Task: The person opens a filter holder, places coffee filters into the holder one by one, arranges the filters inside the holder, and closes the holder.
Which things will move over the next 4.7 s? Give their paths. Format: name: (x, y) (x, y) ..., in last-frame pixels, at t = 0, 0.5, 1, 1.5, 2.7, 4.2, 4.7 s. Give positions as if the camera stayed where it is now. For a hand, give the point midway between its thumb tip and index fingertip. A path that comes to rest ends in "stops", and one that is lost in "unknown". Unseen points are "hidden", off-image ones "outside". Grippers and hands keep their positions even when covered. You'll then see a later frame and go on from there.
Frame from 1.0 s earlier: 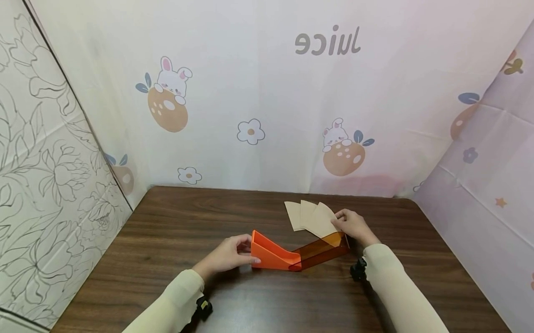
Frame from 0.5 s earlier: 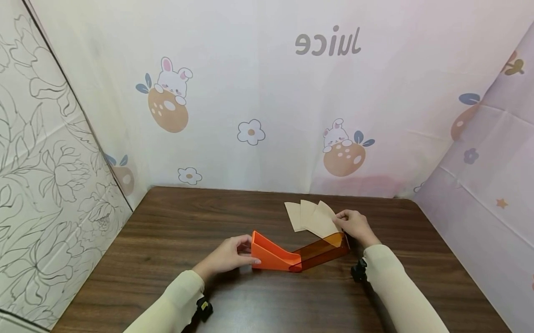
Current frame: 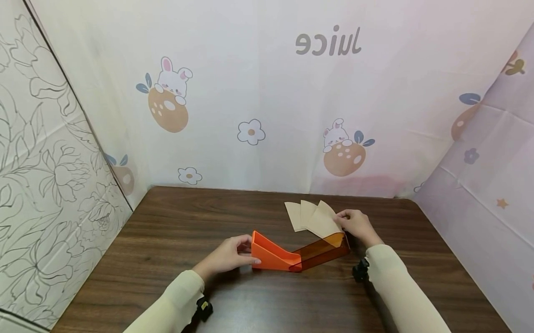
brown paper coffee filter: (325, 222) (326, 220) (326, 218) (325, 216) (318, 211) (301, 217) (294, 222)
right hand: (344, 219) (345, 216) (344, 212) (345, 210) (340, 205) (322, 210) (315, 217)

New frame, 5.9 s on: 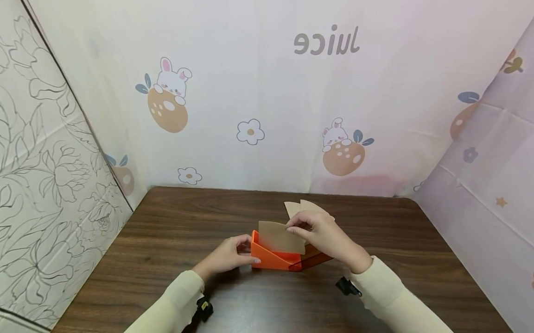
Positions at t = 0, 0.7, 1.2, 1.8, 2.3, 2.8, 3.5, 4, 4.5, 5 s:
brown paper coffee filter: (279, 239) (276, 245) stops
right hand: (297, 234) (293, 241) (290, 245) (287, 248) (288, 249) (286, 249) (285, 246) (290, 241) (298, 231) (307, 222)

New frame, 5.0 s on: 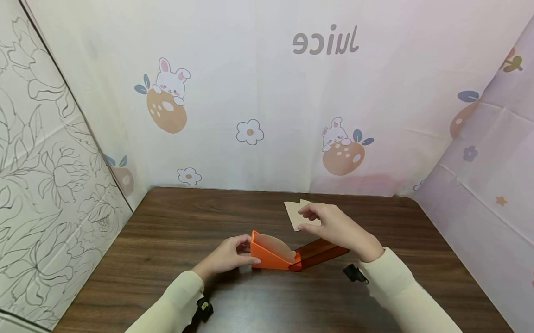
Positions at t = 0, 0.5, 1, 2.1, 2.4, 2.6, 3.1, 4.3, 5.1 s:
brown paper coffee filter: (305, 203) (305, 203) (305, 203) (305, 203) (305, 203) (305, 203) (311, 214) stops
right hand: (307, 222) (315, 215) (322, 211) (328, 211) stops

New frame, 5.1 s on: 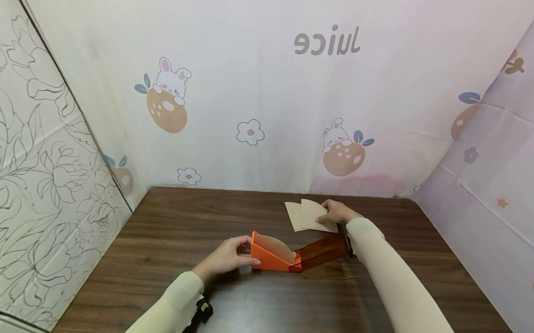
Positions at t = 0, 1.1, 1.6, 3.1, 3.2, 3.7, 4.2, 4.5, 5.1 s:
right hand: (328, 215) (331, 209) (332, 207) (335, 205) (335, 205) (335, 207) (333, 208) (332, 208) (328, 209)

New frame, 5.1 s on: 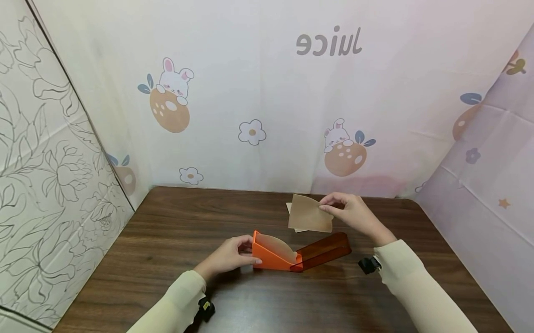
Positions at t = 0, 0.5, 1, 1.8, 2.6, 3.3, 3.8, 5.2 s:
brown paper coffee filter: (308, 215) (305, 216) (301, 218) (296, 225) (288, 231) (281, 237) (278, 239) (276, 247)
right hand: (329, 209) (326, 209) (323, 211) (317, 218) (310, 225) (300, 231) (296, 232) (294, 248)

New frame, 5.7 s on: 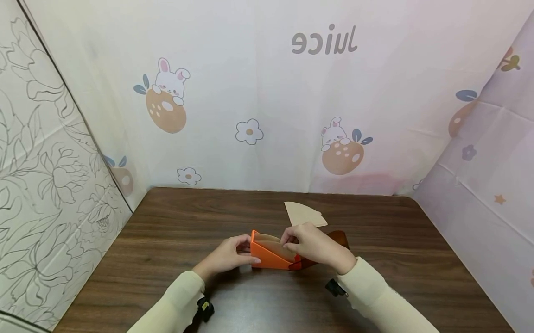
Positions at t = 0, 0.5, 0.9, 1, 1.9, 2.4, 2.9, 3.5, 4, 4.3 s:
right hand: (291, 249) (292, 251) (291, 252) (291, 252) (291, 248) (295, 243) (302, 233) (312, 220) (319, 214) (319, 211)

